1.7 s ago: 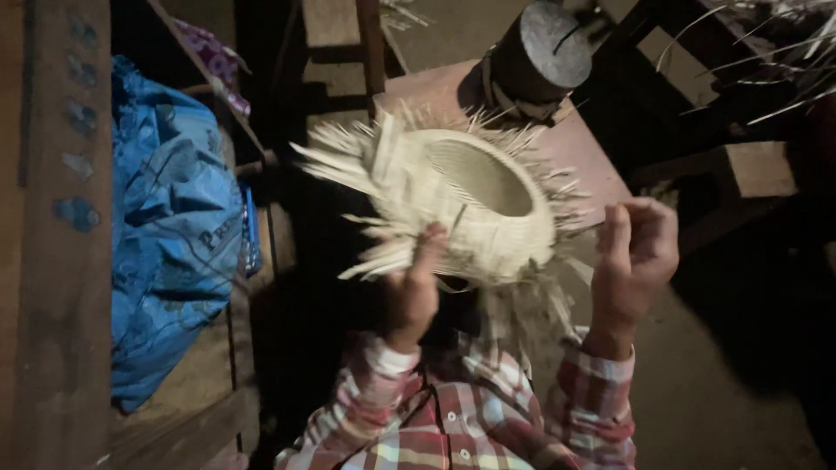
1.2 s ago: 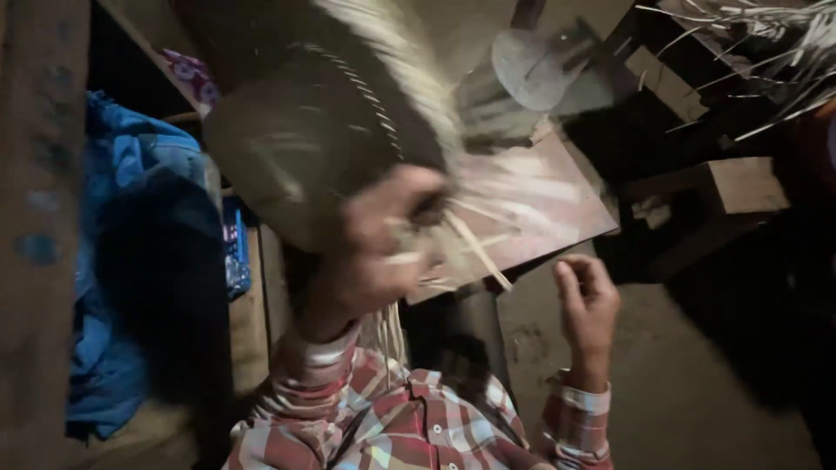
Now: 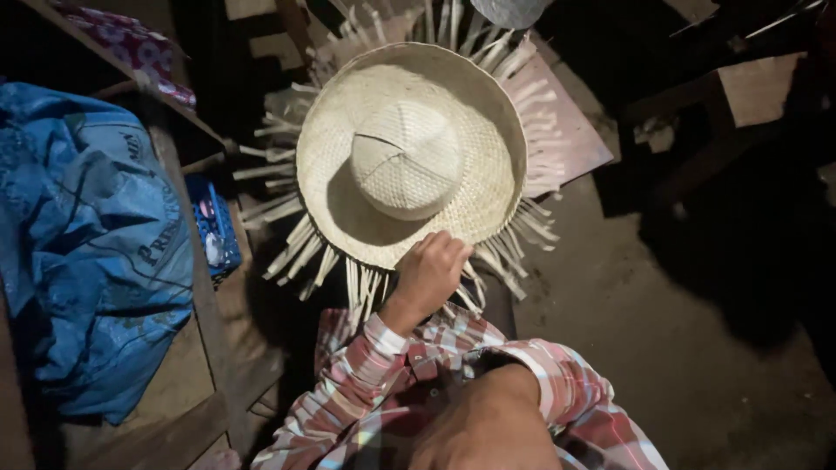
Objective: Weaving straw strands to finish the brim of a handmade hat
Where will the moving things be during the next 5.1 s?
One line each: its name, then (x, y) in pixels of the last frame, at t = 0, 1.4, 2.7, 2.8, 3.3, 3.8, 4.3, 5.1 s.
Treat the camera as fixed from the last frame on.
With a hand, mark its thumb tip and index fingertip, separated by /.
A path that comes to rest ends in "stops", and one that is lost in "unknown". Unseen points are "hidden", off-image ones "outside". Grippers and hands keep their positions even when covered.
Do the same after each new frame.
woven straw hat: (410, 157) (372, 130) (363, 132) (363, 133) (367, 135) (359, 141) (337, 162) (302, 186)
left hand: (473, 252)/(457, 257) (420, 199)/(420, 196) (414, 195)/(412, 196) (413, 195)/(413, 197) (416, 197)/(417, 201) (406, 190)/(416, 198) (389, 217)/(389, 220) (369, 229)/(369, 229)

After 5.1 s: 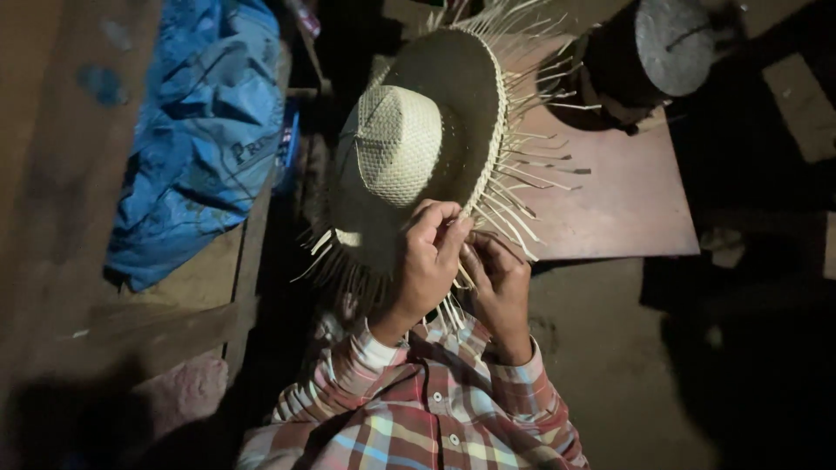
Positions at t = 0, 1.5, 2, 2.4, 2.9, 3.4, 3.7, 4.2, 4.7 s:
woven straw hat: (418, 150) (439, 153) (428, 151) stops
right hand: (457, 247)/(458, 241) (481, 248)/(475, 245) (458, 239)/(459, 232) (463, 260)/(463, 252) (465, 266)/(462, 256) (457, 244)/(458, 235) (456, 249)/(456, 239) (460, 263)/(460, 261) (461, 264)/(464, 269)

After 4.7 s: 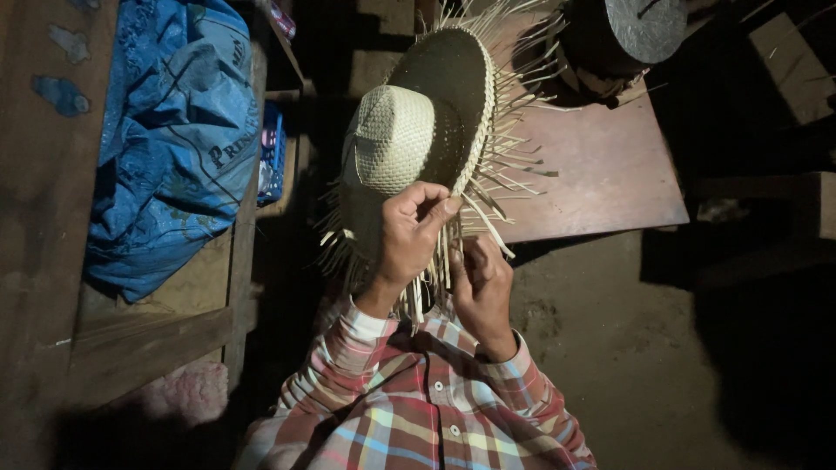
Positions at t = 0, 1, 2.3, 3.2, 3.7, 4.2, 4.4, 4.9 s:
right hand: (451, 249)/(454, 254) (455, 252)/(452, 244) (466, 245)/(472, 238) (451, 243)/(455, 242) (448, 239)/(454, 236) (454, 248)/(464, 247) (454, 251)/(463, 254) (485, 274)/(482, 264)

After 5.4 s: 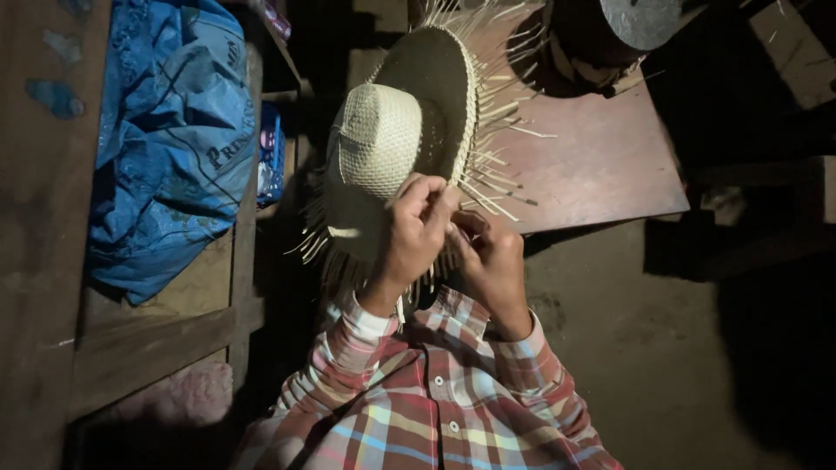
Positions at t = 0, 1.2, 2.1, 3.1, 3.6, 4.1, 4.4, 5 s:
left hand: (452, 188)/(452, 196) (464, 189)/(455, 197) (459, 194)/(455, 201) (448, 198)/(444, 203) (446, 188)/(445, 200) (441, 184)/(444, 197) (437, 182)/(443, 196) (434, 180)/(440, 195)
right hand: (444, 227)/(448, 219) (449, 228)/(458, 216) (455, 246)/(457, 247) (444, 245)/(452, 251) (448, 266)/(451, 270) (440, 225)/(443, 217) (446, 224)/(448, 222) (438, 223)/(443, 214)

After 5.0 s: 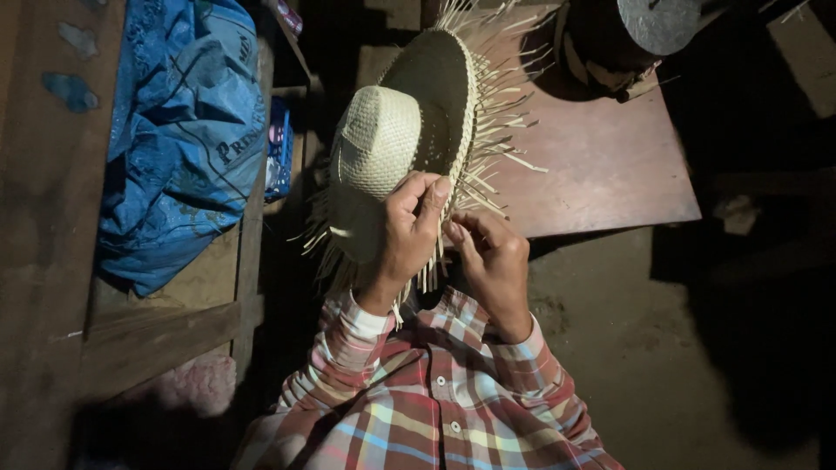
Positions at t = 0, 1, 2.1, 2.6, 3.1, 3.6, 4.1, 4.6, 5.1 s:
left hand: (444, 179)/(449, 194) (455, 189)/(449, 199) (444, 186)/(440, 195) (436, 177)/(441, 186) (447, 196)/(443, 201) (444, 185)/(442, 196) (443, 186)/(447, 196) (442, 186)/(444, 196) (441, 195)/(436, 201)
right hand: (446, 223)/(452, 214) (449, 255)/(446, 252) (448, 243)/(446, 245) (440, 226)/(443, 221) (455, 246)/(451, 238) (453, 265)/(458, 266) (448, 229)/(456, 224) (442, 227)/(450, 223) (445, 246)/(440, 240)

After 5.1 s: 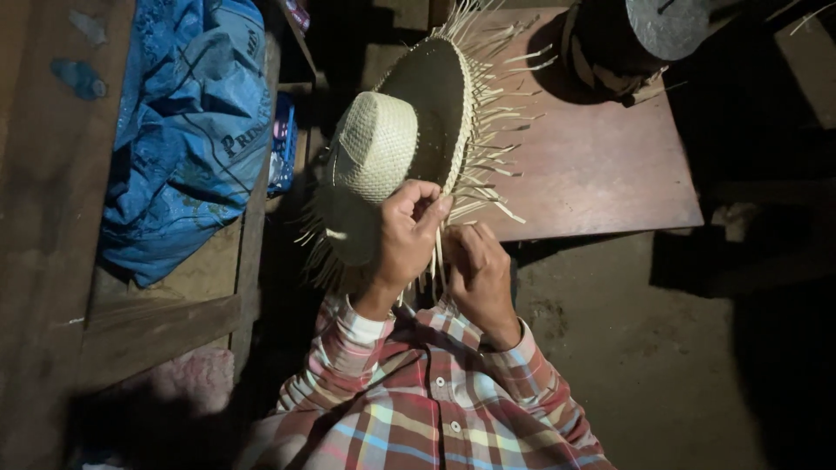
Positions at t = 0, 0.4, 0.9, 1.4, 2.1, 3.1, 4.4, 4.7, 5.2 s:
left hand: (450, 196)/(445, 202) (443, 180)/(444, 194) (447, 189)/(441, 192) (443, 185)/(438, 195) (444, 187)/(440, 193) (444, 187)/(441, 200) (435, 193)/(433, 203) (426, 185)/(433, 197) (435, 197)/(430, 203)
right hand: (453, 247)/(448, 241) (446, 250)/(442, 246) (433, 220)/(434, 217) (443, 244)/(440, 239) (432, 220)/(440, 210) (452, 269)/(447, 257) (445, 262)/(434, 245) (445, 241)/(443, 232) (441, 241)/(439, 224)

